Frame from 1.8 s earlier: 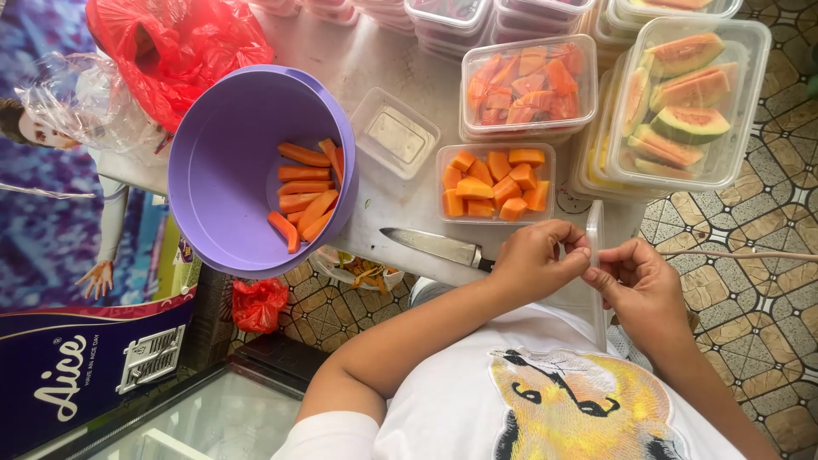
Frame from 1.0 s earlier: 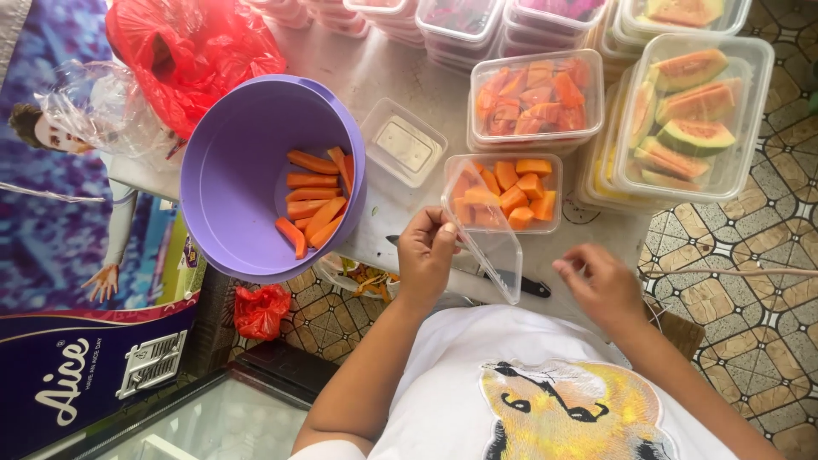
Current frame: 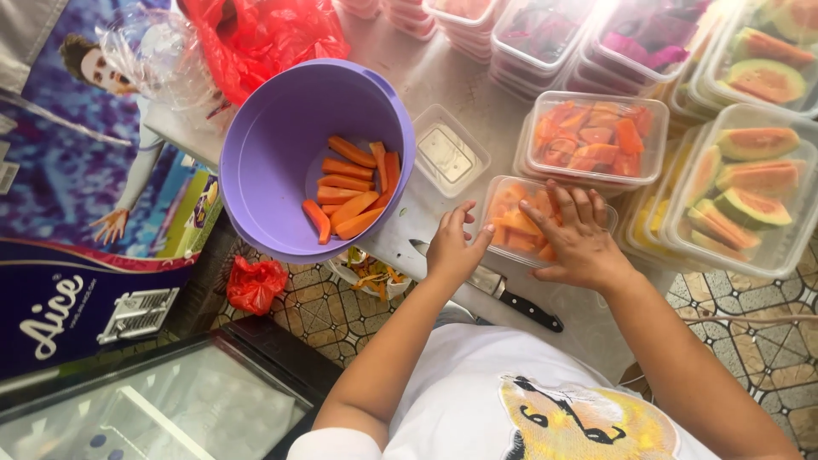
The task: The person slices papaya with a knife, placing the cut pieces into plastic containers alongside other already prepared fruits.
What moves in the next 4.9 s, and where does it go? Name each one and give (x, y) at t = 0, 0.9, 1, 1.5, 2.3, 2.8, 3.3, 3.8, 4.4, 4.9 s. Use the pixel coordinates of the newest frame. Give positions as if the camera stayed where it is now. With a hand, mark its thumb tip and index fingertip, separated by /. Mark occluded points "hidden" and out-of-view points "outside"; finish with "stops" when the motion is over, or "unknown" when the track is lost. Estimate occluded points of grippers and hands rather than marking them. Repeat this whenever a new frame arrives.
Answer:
clear plastic container: (449, 152) (449, 152) (449, 152) (449, 152) (449, 152) (449, 152) (449, 152) (449, 152) (448, 155) (456, 106)
clear plastic container: (449, 149) (449, 149) (449, 149) (449, 149) (449, 149) (449, 149) (449, 149) (449, 149) (448, 152) (458, 105)
left hand: (490, 231)/(472, 206) (479, 231)/(480, 229) (481, 228)/(481, 225) (497, 176)/(503, 177) (485, 172)/(483, 172) (440, 228)/(438, 222) (435, 235)/(432, 229) (407, 236)/(400, 228) (449, 192)/(444, 198) (456, 164)/(454, 168)
right hand: (539, 276)/(524, 208) (525, 267)/(525, 199) (530, 263)/(525, 199) (529, 265)/(526, 197) (541, 219)/(546, 187) (590, 120)/(645, 117) (606, 137)/(607, 121) (402, 235)/(364, 208) (473, 209)/(455, 176) (455, 158)/(491, 95)

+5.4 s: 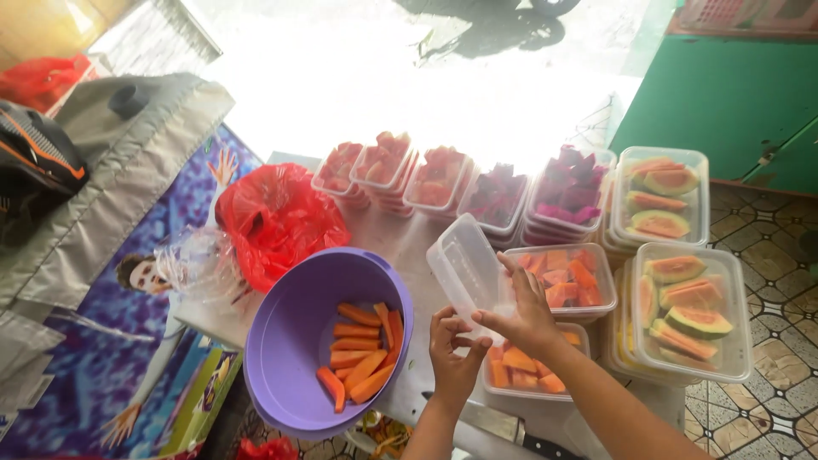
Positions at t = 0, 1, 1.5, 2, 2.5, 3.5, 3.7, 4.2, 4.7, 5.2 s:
clear plastic container: (470, 271) (513, 266) (509, 266) (499, 269) (480, 275) (551, 352) stops
clear plastic container: (473, 270) (517, 264) (513, 264) (510, 251) (586, 216) (566, 270) stops
black-handled kitchen knife: (506, 429) (506, 429) (506, 429) (506, 429) (506, 429) (510, 423) (510, 421) (510, 424) (568, 450) outside
thick orange papaya strip: (366, 368) (366, 368) (366, 368) (366, 368) (366, 368) (366, 368) (366, 368) (371, 355) (363, 355) (351, 340)
left hand: (488, 337)/(470, 332) (508, 332)/(481, 310) (511, 336)/(475, 306) (493, 328)/(461, 306) (450, 327)/(444, 311) (488, 339)/(472, 306) (421, 315)/(409, 296) (377, 365)/(370, 345) (361, 355)/(366, 345) (360, 346)/(353, 346)
right hand: (476, 314)/(498, 257) (506, 319)/(537, 273) (502, 331)/(534, 271) (495, 317)/(489, 313) (640, 253)/(636, 256) outside (556, 458)/(533, 432) outside/(532, 442) outside outside

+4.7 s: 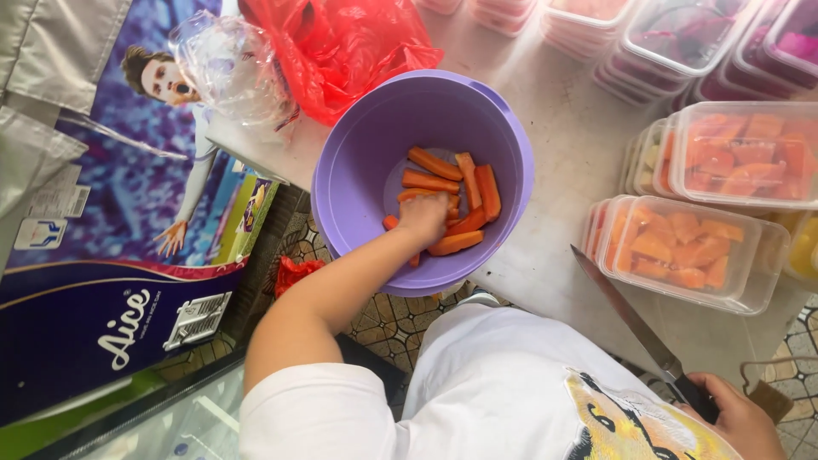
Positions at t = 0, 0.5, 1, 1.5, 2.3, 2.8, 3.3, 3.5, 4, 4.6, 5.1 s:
black-handled kitchen knife: (649, 340) (670, 352) (694, 320) (754, 359) (760, 357) (734, 350) (754, 360) (746, 356) (723, 359) (735, 360) (765, 355)
thick orange papaya strip: (441, 220) (422, 199) (546, 183) (683, 273) (680, 268) (683, 267) (697, 273) (687, 268) (670, 265) (680, 268) (750, 258)
left hand: (436, 219)/(441, 208) (430, 207)/(419, 205) (541, 161)/(567, 154) (690, 245)/(704, 261) (692, 228)/(713, 250) (697, 223)/(721, 260) (737, 252)/(741, 259) (713, 206)/(728, 257) (703, 212)/(715, 252) (700, 270)/(704, 232) (775, 301)/(756, 218)
right hand: (676, 402)/(686, 386) (675, 423)/(689, 397) (681, 382)/(687, 370) (776, 446)/(799, 401) (800, 448)/(814, 392) (769, 443)/(777, 386) (786, 445)/(793, 384) (791, 451)/(795, 393) (754, 435)/(759, 379) (775, 425)/(766, 371) (808, 435)/(806, 376)

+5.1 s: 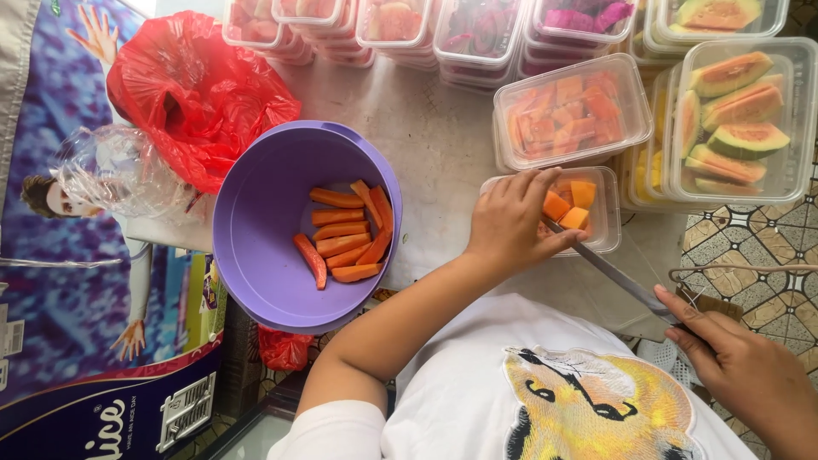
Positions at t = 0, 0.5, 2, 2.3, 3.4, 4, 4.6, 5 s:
black-handled kitchen knife: (622, 281) (639, 279) (529, 264) (570, 271) (610, 296) (605, 297) stops
orange papaya strip: (336, 198) (336, 198) (295, 190) (448, 216) (528, 235) (528, 229) (518, 225) (520, 225)
left hand: (586, 236)/(555, 170) (539, 205)/(536, 191) (313, 204)/(313, 198) (436, 186)/(473, 194) (531, 204)/(536, 230) (526, 187)/(543, 224) (517, 172)/(559, 206) (514, 170)/(558, 205)
right hand: (672, 340)/(659, 288) (720, 354)/(702, 308) (552, 330)/(561, 288) (607, 342)/(612, 303) (646, 364)/(644, 313) (643, 366)/(640, 319) (653, 374)/(648, 319) (637, 362)/(632, 317)

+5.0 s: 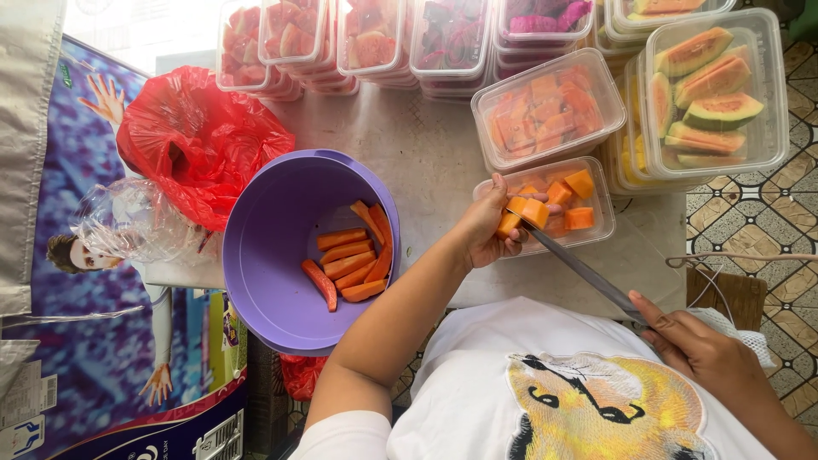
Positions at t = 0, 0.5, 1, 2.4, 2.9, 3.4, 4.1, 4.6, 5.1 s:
black-handled kitchen knife: (606, 287) (638, 281) (627, 268) (618, 255) hidden hidden (617, 266) (592, 271) (584, 275)
tapered orange papaya strip: (367, 221) (367, 221) (367, 221) (362, 217) hidden hidden (327, 253) (479, 228) (489, 225)
left hand: (497, 170)/(545, 198) (537, 216)/(520, 185) (335, 211)/(321, 201) (360, 196)/(353, 204) (358, 207)/(344, 214) (381, 257)/(374, 242) (322, 239)/(350, 235) (470, 211)/(491, 221) (483, 209)/(498, 226)
right hand: (649, 344)/(635, 300) (689, 349)/(679, 294) (676, 334)/(667, 286) (665, 327)/(659, 277) unknown

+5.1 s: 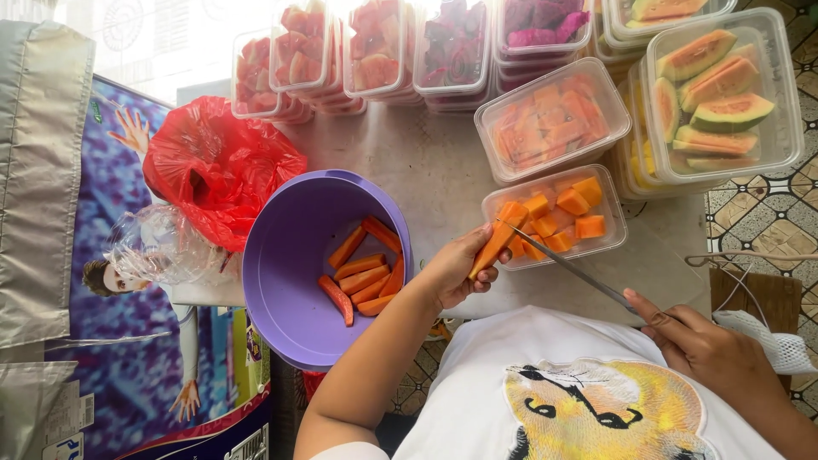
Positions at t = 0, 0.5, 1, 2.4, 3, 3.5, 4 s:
black-handled kitchen knife: (598, 285) (599, 287) (595, 294) (598, 263) stops
left hand: (490, 224)/(507, 239) (489, 210)/(506, 235) (493, 197)/(515, 240) (352, 256)/(345, 242) (352, 265)/(350, 259) (363, 249)/(372, 234) (366, 254)/(366, 241)
right hand: (658, 337)/(632, 299) (661, 348)/(640, 302) (651, 356)/(630, 306) (642, 322)/(635, 278) stops

